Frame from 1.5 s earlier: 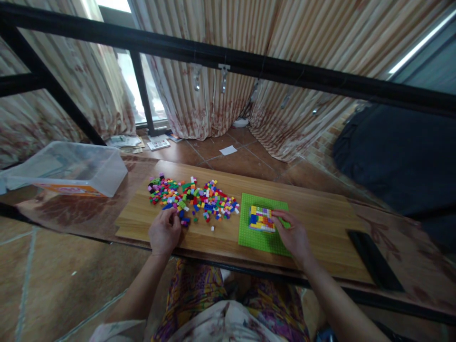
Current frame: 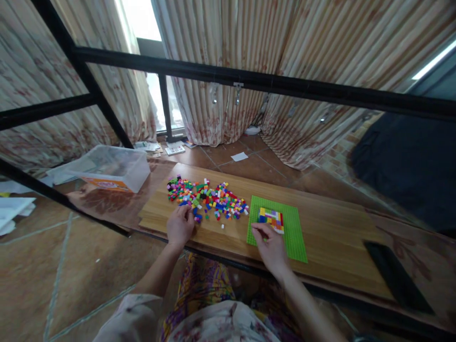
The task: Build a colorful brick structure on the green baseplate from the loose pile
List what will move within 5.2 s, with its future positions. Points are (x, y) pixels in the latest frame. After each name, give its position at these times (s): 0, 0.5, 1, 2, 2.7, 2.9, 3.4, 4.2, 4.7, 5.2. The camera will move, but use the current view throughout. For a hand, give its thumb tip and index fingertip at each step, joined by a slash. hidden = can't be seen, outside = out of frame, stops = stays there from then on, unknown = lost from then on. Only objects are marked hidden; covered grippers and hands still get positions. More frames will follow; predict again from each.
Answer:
small white brick: (222, 226) (222, 226) (228, 218) (278, 221) (271, 220) stops
right hand: (255, 229)/(251, 227) (226, 229)/(224, 227) (229, 221)/(226, 219) (279, 222)/(277, 222) (272, 221)/(270, 222) (272, 222)/(269, 223) (272, 222)/(271, 225) (271, 222)/(270, 224) (272, 223)/(270, 226) (274, 228)/(268, 225)

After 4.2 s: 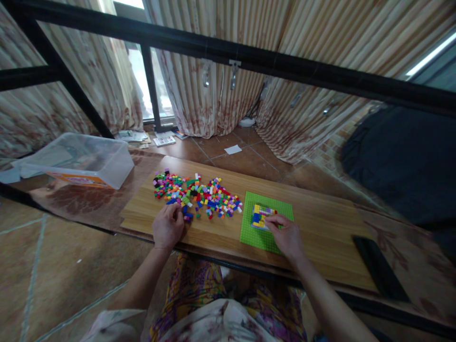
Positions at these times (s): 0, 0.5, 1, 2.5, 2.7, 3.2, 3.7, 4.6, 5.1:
small pale brick: hidden hidden hidden hidden (221, 212) (242, 221) (263, 218) stops
right hand: (265, 221)/(264, 223) (266, 221)/(264, 224) (268, 227)/(262, 223) (223, 215)/(220, 213) (222, 214)/(220, 215) (245, 224)/(240, 222) (266, 222)/(263, 220) stops

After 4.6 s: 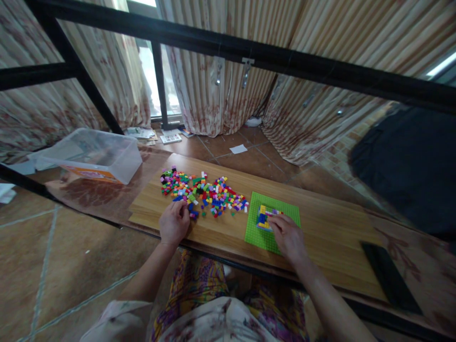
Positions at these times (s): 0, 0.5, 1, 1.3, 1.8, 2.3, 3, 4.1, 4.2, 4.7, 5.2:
small pale brick: (267, 216) (268, 217) (268, 217) (269, 219) (269, 217) (268, 218) (268, 219) (273, 223) (273, 223) (273, 220) (268, 218)

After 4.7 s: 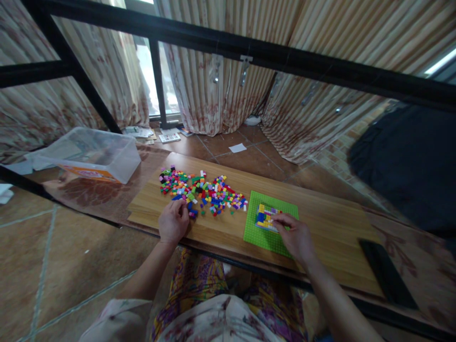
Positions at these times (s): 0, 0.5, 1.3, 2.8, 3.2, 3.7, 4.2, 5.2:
small light-colored brick: hidden hidden hidden hidden hidden hidden (230, 204) (267, 217)
right hand: (273, 221)/(269, 221) (269, 220)/(266, 219) (270, 217)/(267, 217) (270, 214)/(269, 214) (264, 215)/(261, 214) (233, 208)/(230, 208) (232, 207)/(227, 209) (269, 221)/(266, 222)

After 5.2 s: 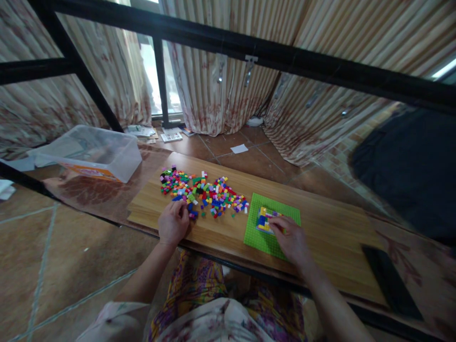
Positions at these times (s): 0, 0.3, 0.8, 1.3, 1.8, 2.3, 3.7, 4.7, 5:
long red brick: hidden hidden hidden hidden hidden hidden hidden (253, 200) (285, 212)
right hand: (271, 224)/(267, 225) (270, 224)/(267, 224) (276, 227)/(269, 226) (276, 230)/(266, 227) (277, 229)/(269, 227) (265, 231)/(277, 213) (248, 206)/(250, 200) (259, 204)/(254, 202) (290, 217)/(285, 213)

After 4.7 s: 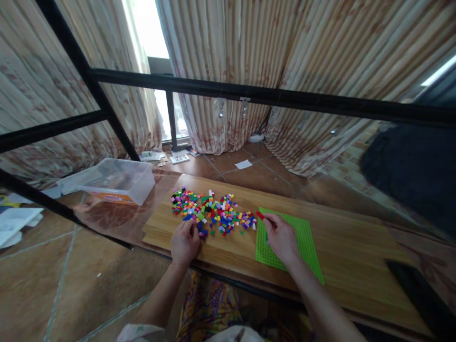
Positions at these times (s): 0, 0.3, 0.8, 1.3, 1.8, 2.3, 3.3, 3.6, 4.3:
long red brick: (260, 216) (295, 227) (280, 221) stops
right hand: (266, 219)/(262, 217) (301, 231)/(295, 227) (288, 224)/(279, 222) (287, 224)/(278, 224) (286, 224)/(278, 224) (285, 225)/(278, 225) (292, 218)/(285, 217) (278, 222)/(272, 223) (245, 222)/(239, 221)

